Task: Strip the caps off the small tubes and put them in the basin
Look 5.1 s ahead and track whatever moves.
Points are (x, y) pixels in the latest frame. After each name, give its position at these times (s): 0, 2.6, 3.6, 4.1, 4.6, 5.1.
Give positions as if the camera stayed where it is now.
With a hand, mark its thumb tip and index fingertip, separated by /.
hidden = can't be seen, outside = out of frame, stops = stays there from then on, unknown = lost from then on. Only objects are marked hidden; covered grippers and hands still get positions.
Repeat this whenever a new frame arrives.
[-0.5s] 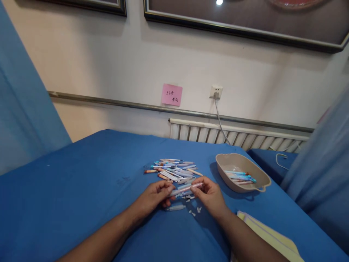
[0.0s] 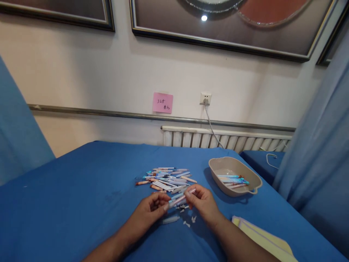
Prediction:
pink and grey pen: (181, 199) (233, 179) hidden hidden hidden hidden
left hand: (171, 205)/(171, 203) (158, 191)/(159, 190) (142, 197)/(145, 196) (154, 212)/(156, 214) (159, 205)/(162, 208) (164, 206)/(167, 208)
right hand: (186, 193)/(187, 196) (232, 163)/(235, 161) (195, 193)/(194, 196) (183, 204)/(181, 207) (184, 200)/(182, 204) (177, 208)/(172, 202)

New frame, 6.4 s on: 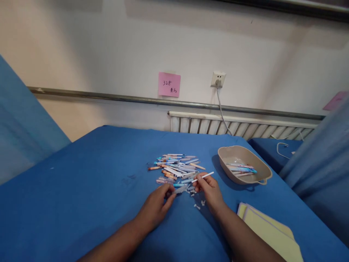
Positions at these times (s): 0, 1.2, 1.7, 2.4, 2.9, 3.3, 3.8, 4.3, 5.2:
grey pen grip section: (181, 190) (180, 191) (183, 197) (184, 202) (184, 204) (184, 202) (176, 191) (165, 183) (155, 172)
white pen refill: (203, 177) (203, 179) (201, 184) (192, 189) (190, 192) (190, 191) (179, 184) (168, 174) (159, 165)
left hand: (175, 194)/(176, 195) (177, 196)/(177, 197) (183, 201)/(182, 201) (183, 204)/(184, 208) (184, 209)/(184, 211) (185, 207)/(185, 210) (177, 193)/(178, 194) (169, 183)/(170, 182) (157, 176)/(157, 174)
right hand: (198, 175)/(195, 180) (195, 180)/(197, 183) (205, 175)/(196, 179) (199, 177)/(197, 182) (194, 179)/(194, 187) (194, 180)/(194, 185) (208, 170)/(203, 175) (194, 185)/(194, 188) (166, 200)/(162, 198)

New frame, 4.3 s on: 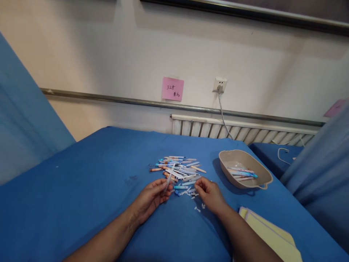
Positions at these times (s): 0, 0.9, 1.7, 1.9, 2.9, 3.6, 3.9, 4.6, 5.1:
grey pen grip section: (167, 184) (158, 173) (177, 193) (177, 192) (170, 193) (170, 192) (170, 193) (171, 191) (169, 188)
white pen refill: (170, 175) (161, 166) (183, 188) (183, 188) hidden hidden hidden hidden hidden
pale pink pen barrel: hidden (160, 198) (200, 178) (198, 179) (188, 192) stops
left hand: (171, 184)/(172, 183) (159, 176)/(160, 175) (178, 196)/(176, 196) (178, 195)/(176, 196) (177, 195)/(175, 196) (175, 191)/(172, 193) (175, 190)/(173, 193) (176, 190)/(174, 191) (175, 193)/(173, 188)
right hand: (195, 187)/(196, 190) (168, 201)/(163, 199) (203, 175)/(203, 174) (202, 175)/(201, 173) (185, 194)/(187, 192) (185, 192)/(186, 193) stops

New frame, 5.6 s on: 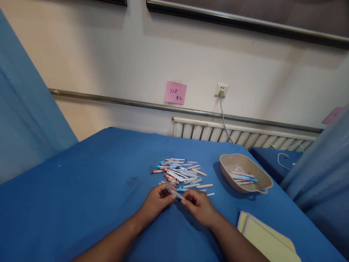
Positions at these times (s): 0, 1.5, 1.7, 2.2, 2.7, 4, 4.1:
grey pen grip section: (172, 191) (237, 173) hidden hidden hidden hidden hidden
pale pink pen barrel: (182, 198) (247, 164) hidden hidden hidden hidden hidden
white pen refill: hidden (205, 193) (205, 193) (205, 193) hidden (200, 199) (200, 202)
left hand: (178, 196)/(176, 192) (178, 192)/(177, 192) (179, 193)/(178, 193) (178, 192)/(176, 191) (168, 179)/(167, 180) (170, 191)/(173, 187) (171, 192)/(174, 188)
right hand: (182, 202)/(183, 204) (244, 163)/(251, 156) (245, 168)/(245, 168) (241, 172)/(243, 174) (196, 184)/(195, 187) (207, 201)/(203, 201) (208, 202)/(202, 202)

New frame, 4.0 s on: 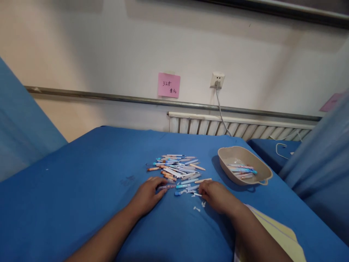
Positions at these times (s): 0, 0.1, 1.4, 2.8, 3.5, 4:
lavender pen grip section: (165, 187) (165, 188) (163, 189) (165, 191) (174, 196) (169, 191)
white pen refill: (198, 195) (198, 198) (207, 175) (199, 184) (185, 193) (187, 189)
left hand: (167, 189)/(170, 185) (167, 190)/(170, 186) (168, 189)/(168, 189) (167, 188)/(171, 189) (176, 194)/(176, 197) (174, 192)/(176, 192)
right hand: (206, 197)/(201, 197) (207, 198)/(200, 198) (207, 176)/(206, 180) (200, 189)/(199, 187) (187, 192)/(186, 194) (193, 189)/(192, 194)

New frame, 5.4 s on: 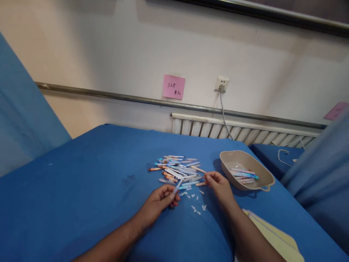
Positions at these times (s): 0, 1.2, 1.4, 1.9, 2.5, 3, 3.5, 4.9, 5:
lavender pen grip section: (175, 191) (171, 198) (171, 198) (177, 194) (180, 199) (175, 200) (172, 199) (173, 196) (173, 197)
white pen refill: (179, 183) (177, 184) (177, 184) (183, 186) (187, 192) hidden hidden hidden hidden
turquoise and white pen barrel: (186, 188) (188, 190) (185, 196) (197, 181) (200, 181) (194, 191) (191, 196) stops
left hand: (178, 193)/(178, 195) (177, 191)/(178, 192) (177, 191)/(178, 193) (180, 196)/(180, 196) (182, 202)/(182, 201) (181, 202)/(182, 201) (181, 203)/(181, 196) (180, 200)/(179, 197) (180, 201)/(179, 199)
right hand: (206, 175)/(205, 177) (190, 191)/(186, 190) (186, 199)/(182, 199) (193, 184)/(193, 183) (201, 181)/(199, 177) (189, 194)/(193, 191) (186, 200)/(184, 198) (186, 197)/(186, 201) (186, 197)/(186, 202)

